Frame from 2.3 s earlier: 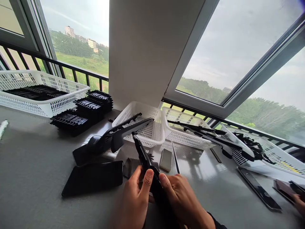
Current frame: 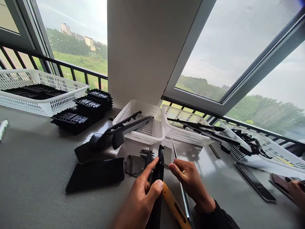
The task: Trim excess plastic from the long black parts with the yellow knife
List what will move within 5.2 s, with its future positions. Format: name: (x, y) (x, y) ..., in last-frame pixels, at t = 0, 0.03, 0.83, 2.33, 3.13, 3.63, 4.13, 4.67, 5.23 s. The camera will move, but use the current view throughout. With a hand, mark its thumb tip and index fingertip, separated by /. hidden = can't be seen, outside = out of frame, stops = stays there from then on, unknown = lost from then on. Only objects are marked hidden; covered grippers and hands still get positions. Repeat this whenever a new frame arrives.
left hand: (162, 177)/(156, 161) (162, 177)/(157, 161) (161, 177)/(156, 162) (162, 182)/(156, 163) (167, 184)/(160, 162) (168, 182)/(158, 162) (172, 187)/(163, 162) (171, 189)/(164, 161) (172, 192)/(167, 162)
right hand: (167, 163)/(181, 176) (168, 162)/(182, 175) (169, 160)/(181, 174) (171, 159)/(182, 173) (173, 159)/(179, 177) (169, 163)/(177, 181) (173, 160)/(177, 181) (174, 159)/(176, 181) (180, 155)/(179, 179)

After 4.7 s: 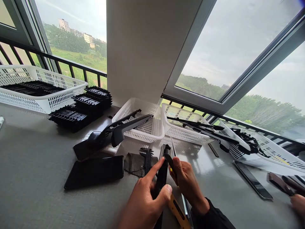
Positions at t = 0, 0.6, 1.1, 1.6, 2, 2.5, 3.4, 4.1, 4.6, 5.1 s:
long black plastic part: (159, 194) (161, 194) (153, 190) (152, 197) (151, 195) (150, 195) (152, 191) (153, 192) (153, 192) (151, 189)
yellow-handled knife: (173, 167) (176, 163) (169, 167) (167, 175) (167, 181) (167, 180) (170, 176) (169, 178) (170, 182) (168, 179)
left hand: (171, 187)/(164, 159) (171, 189)/(166, 160) (164, 177)/(154, 154) (156, 168)/(150, 155) (153, 165)/(144, 152) (147, 161)/(145, 149) (151, 162)/(153, 162) (145, 166)/(148, 167) (145, 165)/(150, 170) (144, 163)/(147, 163)
right hand: (174, 157)/(175, 178) (180, 153)/(178, 177) (168, 160)/(177, 177) (162, 170)/(174, 181) (162, 177)/(172, 187) (161, 175)/(171, 186) (164, 170)/(176, 182) (163, 171)/(175, 184) (161, 178)/(169, 189) (161, 172)/(173, 186)

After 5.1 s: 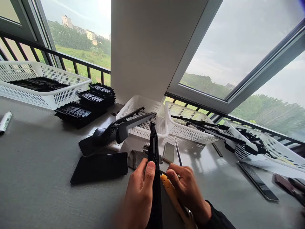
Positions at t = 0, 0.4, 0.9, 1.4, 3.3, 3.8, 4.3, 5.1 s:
long black plastic part: (156, 186) (161, 183) (164, 183) (165, 185) (158, 189) (160, 185) (170, 186) (173, 166)
yellow-handled knife: (173, 177) (175, 176) (177, 177) hidden (173, 174) (179, 179) (193, 189) (197, 178)
left hand: (149, 160)/(151, 161) (155, 160)/(158, 161) (159, 161)/(161, 164) (161, 162)/(160, 168) (167, 168)/(166, 163) (157, 174)/(161, 161) (169, 173)/(164, 158) (173, 173)/(170, 156)
right hand: (166, 170)/(178, 184) (165, 168)/(179, 183) (166, 169)/(178, 184) (165, 170)/(179, 186) (165, 168)/(177, 181) (167, 172)/(179, 184) (183, 178)/(193, 196) (185, 168)/(190, 184)

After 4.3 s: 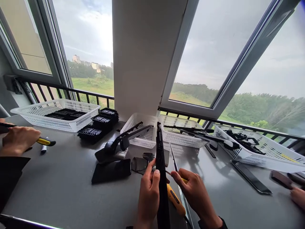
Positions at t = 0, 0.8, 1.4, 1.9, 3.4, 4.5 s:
long black plastic part: (162, 177) (166, 165) (163, 165) (157, 162) stops
yellow-handled knife: (180, 179) (184, 172) (182, 174) (176, 173) (175, 169) (172, 179)
left hand: (159, 166)/(158, 159) (165, 169)/(164, 158) (161, 165)/(166, 165) (155, 163)/(160, 161) (153, 164)/(158, 168) (154, 166)/(156, 173)
right hand: (171, 171)/(182, 187) (173, 165)/(181, 179) (171, 166)/(181, 182) (166, 165)/(176, 184) (165, 162)/(174, 176) (162, 177)/(172, 183)

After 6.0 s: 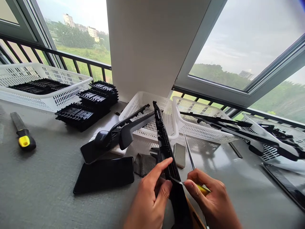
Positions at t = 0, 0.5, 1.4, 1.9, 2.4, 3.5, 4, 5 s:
long black plastic part: (169, 165) (164, 170) (167, 147) (173, 136) (157, 125) (179, 149) (165, 142) (167, 131)
yellow-handled knife: (197, 188) (192, 195) (196, 187) (201, 191) (195, 191) (192, 202) (192, 201) (195, 201)
left hand: (172, 178)/(171, 162) (160, 163)/(155, 154) (175, 181)/(159, 152) (177, 181)/(165, 150) (168, 167)/(150, 145) (163, 163)/(171, 153) (157, 165)/(158, 149) (162, 167)/(161, 153)
right hand: (183, 180)/(192, 193) (179, 186)/(188, 204) (183, 176)/(188, 196) (186, 178)/(190, 195) (180, 183)/(187, 199) (182, 198)/(186, 206) (182, 197)/(185, 204) (182, 195)/(184, 202)

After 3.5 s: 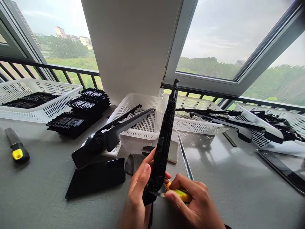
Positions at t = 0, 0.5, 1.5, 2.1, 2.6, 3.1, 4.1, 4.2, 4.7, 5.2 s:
long black plastic part: (163, 145) (151, 140) (151, 129) (143, 110) (139, 127) (139, 127) (152, 144) (155, 150) (165, 144) (167, 148)
yellow-handled knife: (178, 195) (179, 195) (181, 194) (174, 199) (170, 203) (171, 203) (173, 198) (176, 197) (184, 185) (175, 200)
left hand: (146, 160)/(158, 150) (142, 163)/(145, 148) (145, 164)/(147, 151) (142, 160)/(144, 154) (143, 160)/(146, 154) (139, 161)/(143, 153) (145, 162)/(155, 156) (147, 163)/(158, 157) (156, 167)/(158, 157) (166, 182)/(168, 178)
right hand: (166, 191)/(175, 200) (166, 191)/(175, 198) (166, 189)/(173, 196) (159, 199)/(171, 204) (156, 201)/(168, 203) (156, 203)/(168, 203) (159, 197)/(168, 201) (162, 193)/(168, 200) (176, 177)/(179, 193) (158, 201)/(164, 164)

